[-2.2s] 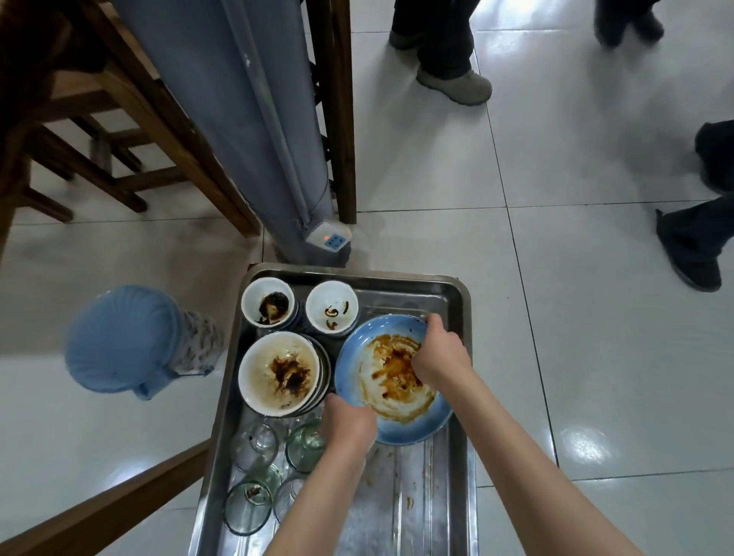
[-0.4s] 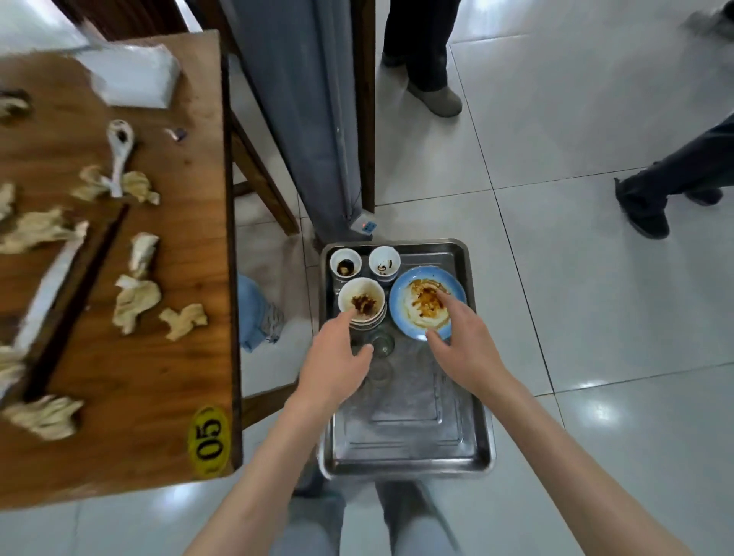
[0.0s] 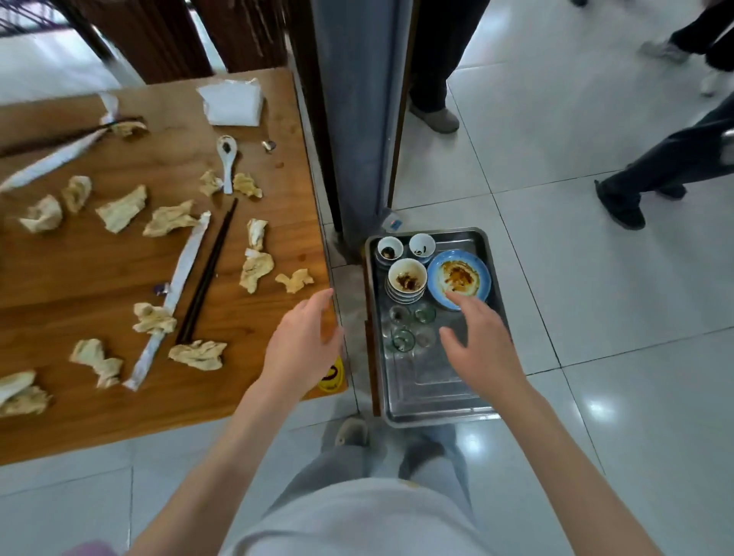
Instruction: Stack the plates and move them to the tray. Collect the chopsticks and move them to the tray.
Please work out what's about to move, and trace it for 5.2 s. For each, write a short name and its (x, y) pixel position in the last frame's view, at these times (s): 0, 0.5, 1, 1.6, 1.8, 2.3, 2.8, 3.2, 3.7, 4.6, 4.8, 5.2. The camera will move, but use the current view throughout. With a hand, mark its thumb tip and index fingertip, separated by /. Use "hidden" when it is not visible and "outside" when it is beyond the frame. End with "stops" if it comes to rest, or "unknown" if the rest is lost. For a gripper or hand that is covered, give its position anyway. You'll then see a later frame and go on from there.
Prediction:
black chopsticks: (208, 273) (208, 273) (208, 273) (208, 273) (208, 273) (208, 273) (208, 269) (220, 278) (223, 272) (82, 230) (67, 241) (64, 251)
left hand: (340, 323)/(330, 279) (217, 412)/(212, 363) outside outside outside outside outside outside outside outside outside outside
right hand: (441, 326)/(445, 289) (374, 425)/(379, 378) outside/(204, 511) (36, 466)/(50, 419) (24, 393)/(38, 353) (99, 327)/(122, 304) (175, 290)/(195, 274) (194, 296)/(201, 299) (204, 289)/(200, 296) (47, 256)/(72, 247) (30, 270)/(56, 260) (28, 282)/(52, 274)

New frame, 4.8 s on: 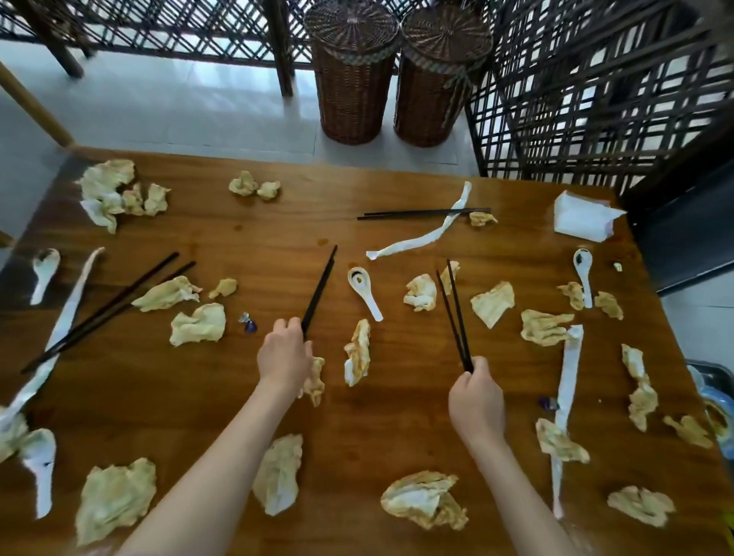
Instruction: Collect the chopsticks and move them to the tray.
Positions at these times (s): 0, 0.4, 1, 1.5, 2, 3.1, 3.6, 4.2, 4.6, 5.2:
black chopsticks: (459, 330) (447, 338) (439, 325) (440, 322) (423, 249) (412, 215) (411, 217) (365, 228) (310, 270) (264, 324)
black chopsticks: (313, 305) (314, 303) (313, 305) (313, 301) (303, 273) (277, 269) (269, 274) (212, 296) (139, 317) (113, 325)
black chopsticks: (422, 213) (422, 213) (422, 213) (422, 213) (422, 213) (425, 217) (428, 221) (381, 236) (319, 278) (257, 332)
left hand: (309, 337)/(298, 319) (304, 331)/(298, 321) (303, 332)/(293, 329) (297, 326)/(288, 325) (293, 295)/(288, 289) (271, 294)/(267, 290) (261, 300)/(257, 296) (199, 326)/(195, 320) (105, 345)/(106, 338) (71, 356)/(77, 348)
right hand: (469, 368)/(470, 356) (458, 377)/(457, 366) (455, 363)/(452, 352) (458, 357)/(457, 344) (455, 271)/(447, 263) (443, 219)/(435, 210) (444, 219)/(437, 213) (410, 241)/(398, 231) (348, 287)/(334, 279) (272, 347)/(264, 338)

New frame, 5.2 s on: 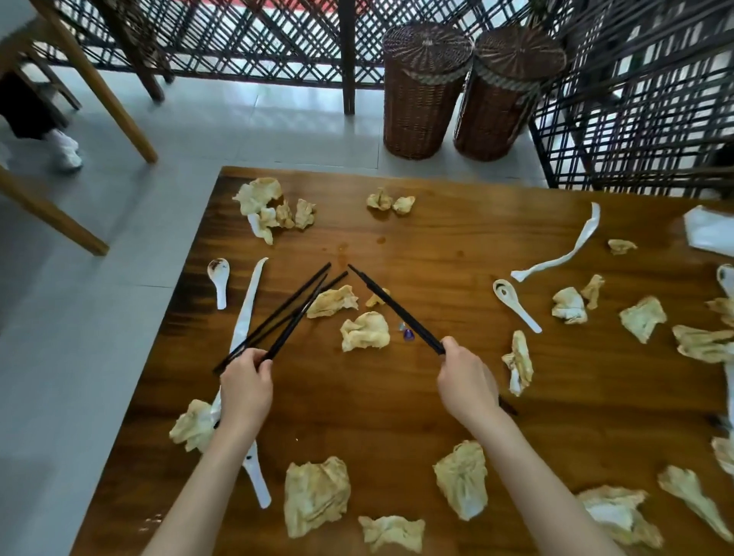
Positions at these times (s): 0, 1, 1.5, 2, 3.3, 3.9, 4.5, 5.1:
black chopsticks: (422, 332) (403, 348) (395, 334) (401, 321) (409, 335) (412, 333) (416, 340) (420, 344)
black chopsticks: (287, 330) (346, 374) (361, 385) (371, 373) (398, 345) hidden hidden hidden
black chopsticks: (275, 320) (275, 320) (275, 320) (275, 320) (275, 320) (282, 318) (281, 333) (281, 342)
left hand: (266, 358)/(265, 351) (339, 388)/(345, 378) (353, 404)/(361, 389) (346, 438)/(359, 433) (346, 369)/(345, 358) (295, 315)/(286, 290) (295, 319)/(290, 310) (296, 333)/(298, 324)
right hand: (451, 355)/(439, 346) (404, 365)/(392, 367) (376, 346)/(379, 354) (389, 335)/(387, 341) (398, 344)/(389, 344) (405, 343)/(396, 346) (409, 351)/(400, 354) (414, 355)/(404, 357)

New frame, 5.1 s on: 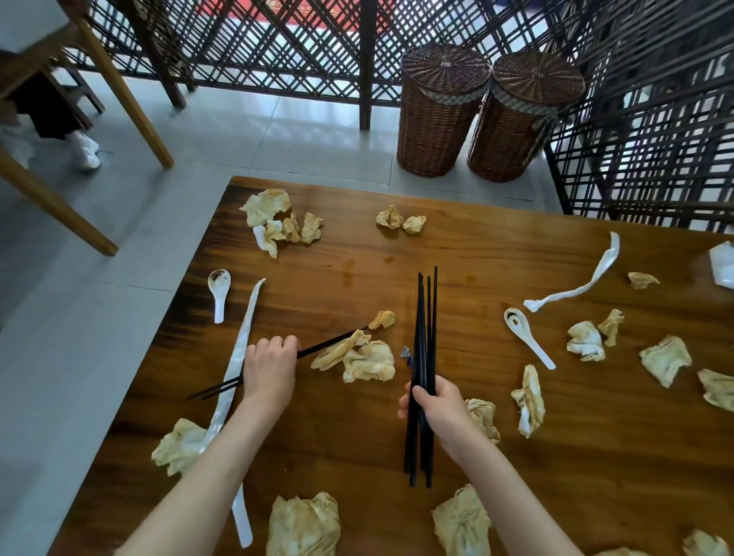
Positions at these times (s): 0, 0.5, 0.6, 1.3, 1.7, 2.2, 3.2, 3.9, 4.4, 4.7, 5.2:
black chopsticks: (423, 374) (424, 374) (424, 375) (439, 339) (441, 341) (446, 345) (472, 334) (449, 360) (421, 388) (420, 385) (435, 393)
black chopsticks: (278, 361) (280, 365) (283, 365) (354, 388) (362, 393) (378, 390) (382, 389) (400, 416) (401, 416) (403, 406) (410, 398)
left hand: (293, 353)/(296, 343) (294, 356)/(297, 345) (293, 359)/(297, 348) (340, 395)/(347, 380) (346, 402)/(357, 394) (364, 397)/(376, 398) (324, 404)/(331, 413) (325, 392)/(334, 395) (335, 377)/(343, 378) (338, 363)/(345, 363) (331, 354)/(323, 321)
right hand: (416, 386)/(405, 387) (417, 385)/(406, 387) (418, 385)/(407, 387) (429, 345)/(420, 344) (431, 345)/(423, 345) (434, 347)/(427, 347) (460, 337)/(452, 337) (447, 371)/(438, 376) (425, 397)/(415, 400) (422, 394)/(412, 393) (434, 392)/(425, 405)

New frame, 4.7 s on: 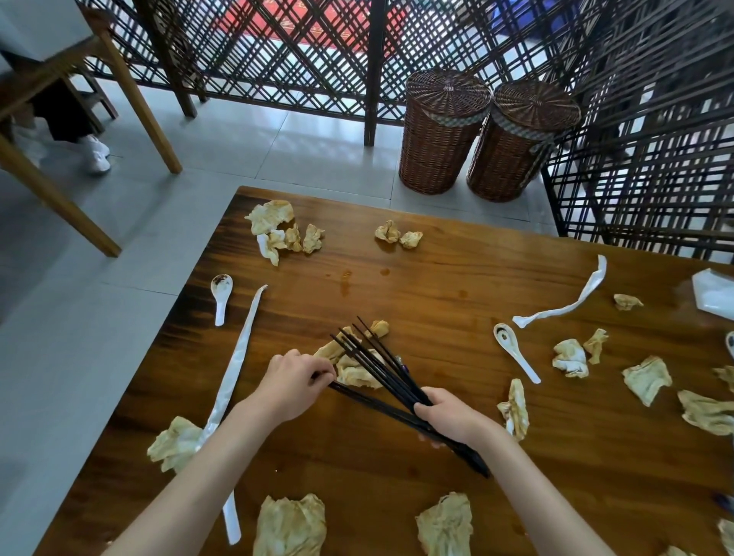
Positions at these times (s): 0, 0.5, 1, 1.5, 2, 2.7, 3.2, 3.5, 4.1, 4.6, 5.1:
black chopsticks: (409, 393) (422, 399) (504, 446) outside outside outside outside outside outside outside outside
left hand: (332, 368)/(339, 369) (326, 359)/(320, 328) (369, 420)/(375, 399) (558, 534)/(561, 517) outside outside outside outside outside outside outside
right hand: (411, 401)/(401, 400) (422, 399)/(413, 412) (502, 459)/(491, 467) outside outside outside outside outside outside outside outside

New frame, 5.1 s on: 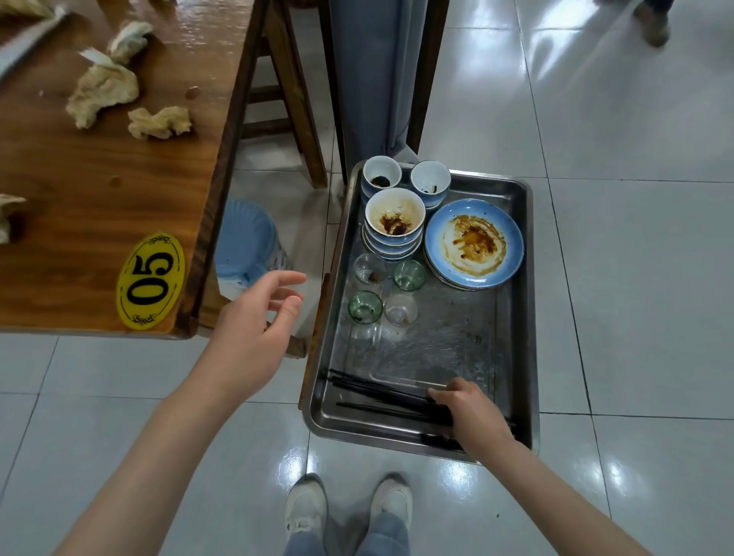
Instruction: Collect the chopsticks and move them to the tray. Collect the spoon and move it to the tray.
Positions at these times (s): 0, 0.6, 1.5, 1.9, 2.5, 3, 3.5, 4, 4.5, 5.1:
left hand: (298, 295)/(307, 275) (210, 348)/(212, 296) outside outside outside outside outside outside outside outside
right hand: (453, 417)/(425, 381) (443, 370)/(455, 275) outside outside outside outside outside outside outside outside

